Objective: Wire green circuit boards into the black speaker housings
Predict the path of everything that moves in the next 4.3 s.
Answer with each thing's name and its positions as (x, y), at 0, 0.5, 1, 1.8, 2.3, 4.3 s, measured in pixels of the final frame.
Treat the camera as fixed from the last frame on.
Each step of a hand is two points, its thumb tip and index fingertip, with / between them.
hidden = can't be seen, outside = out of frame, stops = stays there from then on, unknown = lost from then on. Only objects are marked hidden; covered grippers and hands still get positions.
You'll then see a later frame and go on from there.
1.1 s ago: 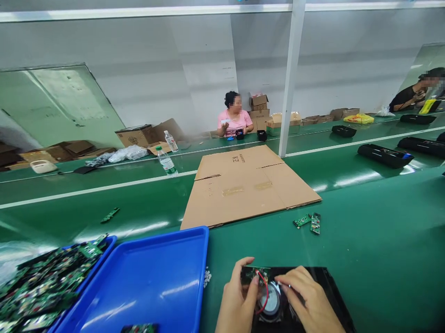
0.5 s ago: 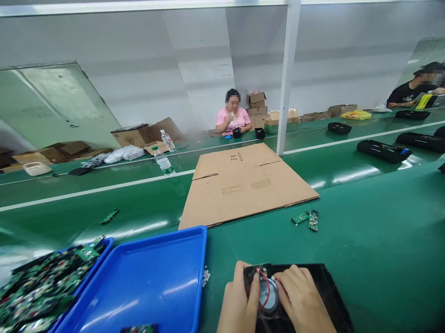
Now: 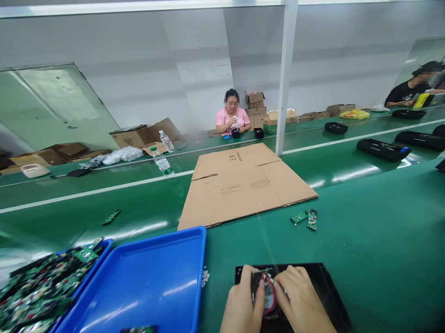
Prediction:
green circuit board with red and black wires: (261, 277) (263, 275) (262, 280) (256, 268) (256, 271) hidden
left hand: (257, 281)/(261, 282) (257, 285)/(265, 282) (259, 286)/(265, 287) (249, 271)/(251, 275) (253, 273)/(253, 279) unknown
right hand: (278, 279)/(279, 296) (278, 279)/(276, 291) (279, 279)/(268, 273) (280, 289)/(276, 296) (289, 279)/(279, 282) (279, 285)/(270, 272)

